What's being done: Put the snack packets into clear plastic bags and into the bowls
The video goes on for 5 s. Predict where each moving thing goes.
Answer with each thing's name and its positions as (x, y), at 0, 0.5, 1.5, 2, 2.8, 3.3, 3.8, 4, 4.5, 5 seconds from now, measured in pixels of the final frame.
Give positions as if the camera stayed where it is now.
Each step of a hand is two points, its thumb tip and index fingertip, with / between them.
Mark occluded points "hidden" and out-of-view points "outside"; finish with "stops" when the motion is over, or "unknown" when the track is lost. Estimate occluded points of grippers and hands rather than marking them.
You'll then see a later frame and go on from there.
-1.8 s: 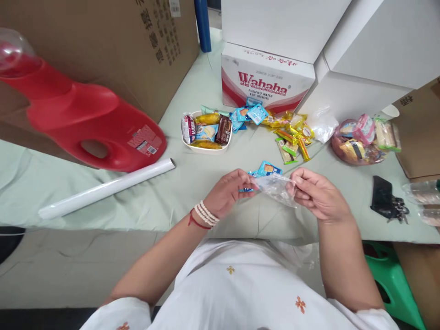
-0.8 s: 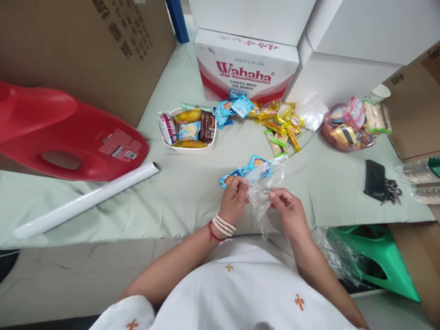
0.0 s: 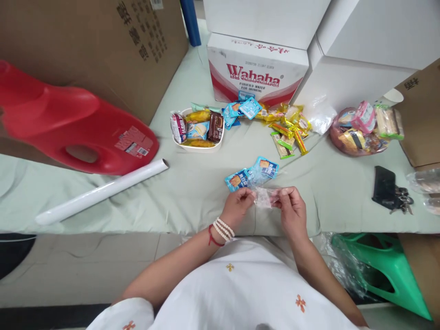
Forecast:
clear plastic wrap sheet: (263, 196) (270, 202) (273, 194) (265, 203) (276, 207) (276, 210) (264, 215) (265, 215) (261, 215) (260, 214)
blue biscuit packets: (252, 174) (252, 174) (252, 174) (252, 174) (252, 174) (252, 174) (252, 174) (253, 176) (244, 179) (235, 182)
left hand: (260, 193)/(254, 201) (259, 194)/(251, 202) (257, 192)/(250, 202) (219, 190)/(220, 194) (257, 197)/(252, 213) (243, 194)/(245, 203) (228, 193)/(226, 194) (231, 198)/(229, 203) (226, 200)/(224, 207) (225, 202)/(224, 208)
right hand: (281, 191)/(279, 196) (298, 187)/(296, 195) (291, 190)/(291, 199) (291, 214)/(291, 200) (301, 191)/(301, 195) (311, 188)/(311, 192) (305, 186)/(305, 188) (273, 168)/(276, 161) (261, 182)/(255, 176) (243, 183)/(239, 180)

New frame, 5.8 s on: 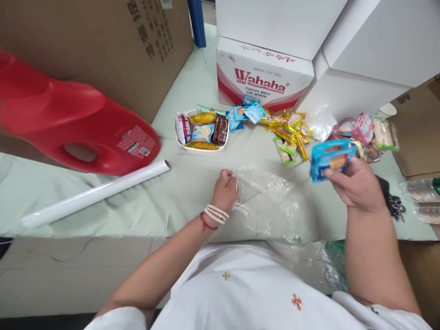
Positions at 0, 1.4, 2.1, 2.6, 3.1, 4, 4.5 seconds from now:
clear plastic wrap sheet: (269, 202) (248, 199) (257, 188) (255, 177) (253, 177) (260, 184) (265, 186)
blue biscuit packets: (331, 159) (263, 182) (255, 188) (256, 184) (256, 184) (254, 182) (263, 185)
left hand: (237, 175)/(235, 179) (209, 195)/(204, 191) (224, 216)/(233, 206) (227, 183)/(227, 187) (232, 173)/(227, 152) (242, 180)/(240, 183) (254, 180)/(256, 177)
right hand: (320, 170)/(319, 158) (263, 186)/(259, 179) (266, 191)/(264, 176) (286, 189)/(284, 192) (256, 163)/(256, 152) (260, 197)/(246, 193) (280, 187)/(282, 181)

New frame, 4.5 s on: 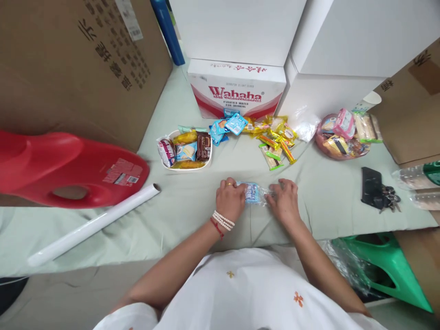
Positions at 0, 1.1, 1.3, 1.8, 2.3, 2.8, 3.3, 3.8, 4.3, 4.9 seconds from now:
clear plastic wrap sheet: (256, 193) (268, 196) (261, 199) (287, 184) (350, 145) (340, 136) (337, 133) (405, 138) stops
blue biscuit packets: (252, 193) (268, 196) (261, 199) (289, 184) (351, 144) (341, 135) (337, 133) (405, 138) stops
pink bowl of snacks: (342, 139) (342, 139) (344, 136) (353, 140) (353, 140) (353, 140) (353, 140) (355, 140) (359, 143) (365, 143)
pink snack packet: (345, 124) (345, 124) (345, 124) (345, 124) (345, 124) (345, 124) (366, 117) (383, 122) stops
left hand: (243, 191)/(245, 186) (264, 201)/(265, 194) (260, 204)/(258, 198) (288, 190)/(283, 184) (285, 196)/(280, 191) (262, 202)/(255, 199) (262, 203)/(256, 202) (264, 204)/(257, 203) stops
right hand: (270, 193)/(272, 187) (279, 191)/(271, 189) (324, 157)/(330, 149) (340, 180)/(334, 172) (359, 150)/(354, 141) (346, 135)/(349, 129) (338, 138)/(350, 122) (317, 142)/(326, 127) (336, 159)/(341, 150) (340, 160)/(347, 154)

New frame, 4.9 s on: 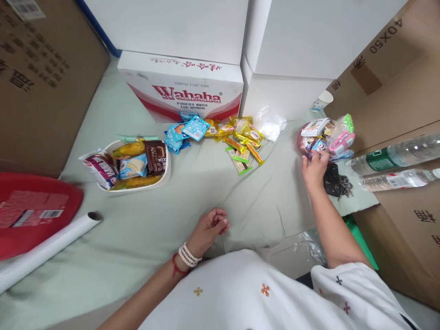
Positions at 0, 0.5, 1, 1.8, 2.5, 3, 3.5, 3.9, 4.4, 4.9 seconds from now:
pink bowl of snacks: (322, 141) (322, 136) (322, 132) stops
clear plastic wrap sheet: hidden hidden hidden hidden (278, 128) (287, 141) (233, 201) (233, 197) (242, 200) (233, 193)
pink snack packet: (342, 141) (342, 141) (352, 122) (344, 126) (334, 130) stops
left hand: (231, 219)/(227, 216) (226, 227)/(225, 223) (203, 231)/(202, 231) (203, 233)/(201, 232) (188, 239)/(187, 237) (174, 251)/(178, 247) (225, 203)/(223, 207) (209, 219)/(207, 204) (213, 218)/(216, 216) (235, 200)/(235, 204)

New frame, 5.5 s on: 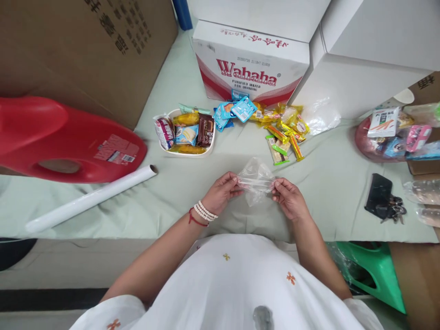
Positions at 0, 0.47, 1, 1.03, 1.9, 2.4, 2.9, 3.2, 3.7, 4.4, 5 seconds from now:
clear plastic wrap sheet: (256, 182) (253, 192) (256, 196) (256, 196) (260, 194) (258, 182) (255, 183) (259, 174) (267, 190) (264, 178) (264, 182)
left hand: (241, 178)/(235, 182) (239, 178)/(233, 182) (266, 184)/(259, 191) (266, 184)/(261, 190) (268, 183)/(263, 187) (223, 169)/(216, 173) (223, 171)/(207, 163) (245, 193)/(250, 185) (230, 198)/(233, 194) (224, 187)/(224, 174) (231, 193)/(239, 184)
right hand: (275, 182)/(273, 186) (268, 191)/(269, 192) (268, 198)/(265, 196) (267, 199)/(265, 197) (267, 188)/(265, 190) (294, 180)/(296, 184) (290, 176)/(293, 181) (288, 175)/(292, 179) (305, 172)/(307, 172) (254, 211)/(238, 197) (259, 221)/(244, 212)

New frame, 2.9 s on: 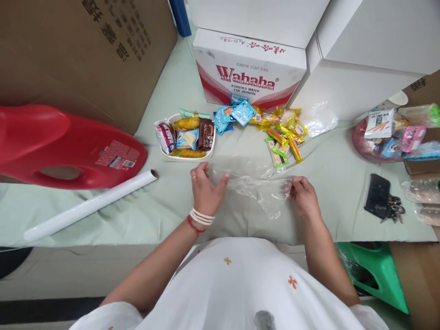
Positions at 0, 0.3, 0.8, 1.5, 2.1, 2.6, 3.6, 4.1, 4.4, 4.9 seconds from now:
clear plastic wrap sheet: (257, 186) (260, 176) (268, 192) (265, 180) (265, 184) (255, 200) stops
green-edged cracker packets: (278, 152) (278, 152) (278, 152) (278, 152) (278, 152) (275, 151) (276, 148) (290, 156) (250, 195) (246, 192)
yellow snack stick: hidden hidden (277, 135) (277, 135) (277, 135) (276, 136) (259, 140) stops
left hand: (225, 174)/(208, 167) (246, 196)/(251, 187) (232, 201)/(234, 197) (225, 190)/(225, 177) (232, 196)/(240, 186) (229, 223)/(235, 193) (228, 222)/(233, 193) (228, 221)/(229, 185) (227, 218)/(227, 183) (220, 212)/(220, 193)
right hand: (291, 177)/(293, 183) (289, 177)/(292, 181) (305, 173)/(307, 173) (256, 213)/(239, 200) (260, 223)/(245, 214) (275, 143)/(286, 148) (269, 146)/(281, 144) (289, 167)/(292, 147) (259, 201)/(249, 188) (254, 192)/(244, 186)

